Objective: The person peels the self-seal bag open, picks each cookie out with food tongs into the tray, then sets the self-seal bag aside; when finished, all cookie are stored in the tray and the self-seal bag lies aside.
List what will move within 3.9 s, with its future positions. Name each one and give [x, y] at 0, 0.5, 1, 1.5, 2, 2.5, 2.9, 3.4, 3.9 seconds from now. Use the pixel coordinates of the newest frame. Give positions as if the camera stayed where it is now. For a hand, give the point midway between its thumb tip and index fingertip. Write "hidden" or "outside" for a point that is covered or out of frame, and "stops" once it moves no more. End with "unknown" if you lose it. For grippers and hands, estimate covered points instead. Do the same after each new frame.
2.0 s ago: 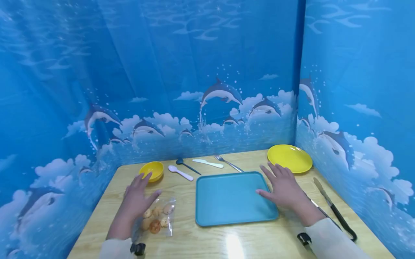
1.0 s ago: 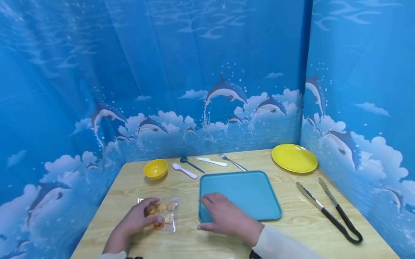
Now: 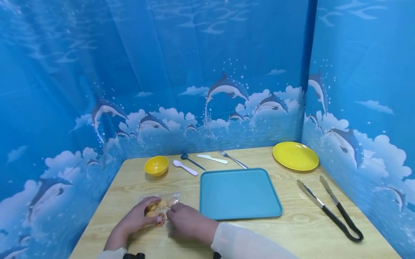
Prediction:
right hand: [169, 227] [172, 225] [181, 223] [175, 220] [176, 209] [183, 207] [181, 208] [178, 200] [185, 200]

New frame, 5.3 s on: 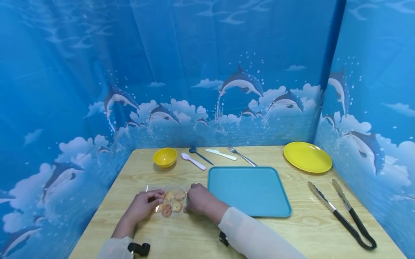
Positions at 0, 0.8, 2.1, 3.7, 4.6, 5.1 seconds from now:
metal tongs with black handles: [342, 209] [342, 209] [342, 209] hidden [241, 197] [216, 197]
left hand: [162, 199] [159, 193] stops
right hand: [187, 208] [186, 207] [215, 191] unknown

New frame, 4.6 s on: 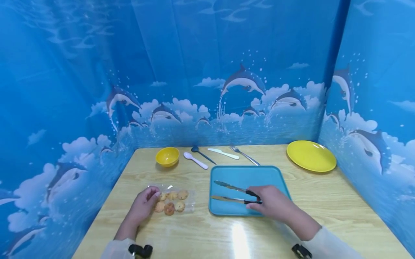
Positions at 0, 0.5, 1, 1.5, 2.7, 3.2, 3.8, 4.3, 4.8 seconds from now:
metal tongs with black handles: [244, 196] [219, 197] [209, 195] [206, 194] [222, 193] [248, 183] [243, 184] [213, 195] [200, 193]
small golden cookie: [183, 195] [183, 195] [183, 195] [182, 193] [194, 190] [222, 177] stops
right hand: [247, 199] [222, 200] [214, 200] [209, 200] [223, 195] [249, 186] [242, 187] [216, 199] [202, 200]

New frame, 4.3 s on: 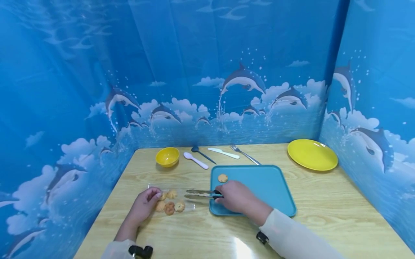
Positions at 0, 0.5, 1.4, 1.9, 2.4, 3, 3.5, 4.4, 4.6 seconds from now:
metal tongs with black handles: [213, 195] [200, 194] [196, 194] [200, 194] [204, 195] [208, 195] [210, 195] stops
small yellow ridged cookie: [172, 194] [172, 194] [173, 194] [175, 195] [177, 194] [182, 194] [186, 194] stops
right hand: [216, 200] [203, 200] [198, 200] [202, 199] [206, 199] [209, 199] [211, 200] [215, 204] [215, 203]

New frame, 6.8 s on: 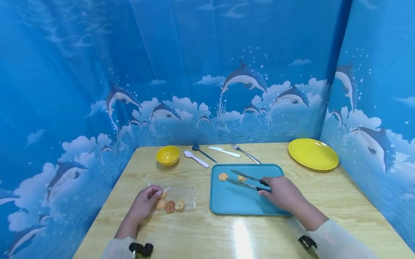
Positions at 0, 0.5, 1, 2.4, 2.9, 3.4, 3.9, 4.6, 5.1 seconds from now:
metal tongs with black handles: [258, 184] [218, 193] [212, 197] [207, 201] [209, 199] [211, 196] [208, 198] [209, 195] [229, 191]
small pale speckled cookie: [180, 206] [180, 206] [180, 206] [178, 206] [180, 203] [182, 199] [181, 200] [182, 194] [201, 186]
right hand: [259, 187] [221, 197] [213, 202] [208, 204] [210, 202] [212, 200] [210, 203] [210, 199] [231, 192]

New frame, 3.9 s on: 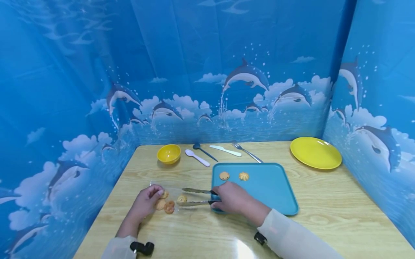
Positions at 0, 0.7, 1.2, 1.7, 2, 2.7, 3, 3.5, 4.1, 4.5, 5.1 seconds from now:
metal tongs with black handles: [209, 197] [210, 194] [231, 190] [284, 185] [293, 187] [286, 187] [256, 193] [216, 195] [203, 198] stops
small pale speckled cookie: [182, 199] [183, 193] [202, 185] [255, 174] [264, 175] stops
right hand: [211, 202] [211, 198] [232, 191] [284, 188] [294, 190] [286, 190] [257, 195] [219, 199] [207, 204] stops

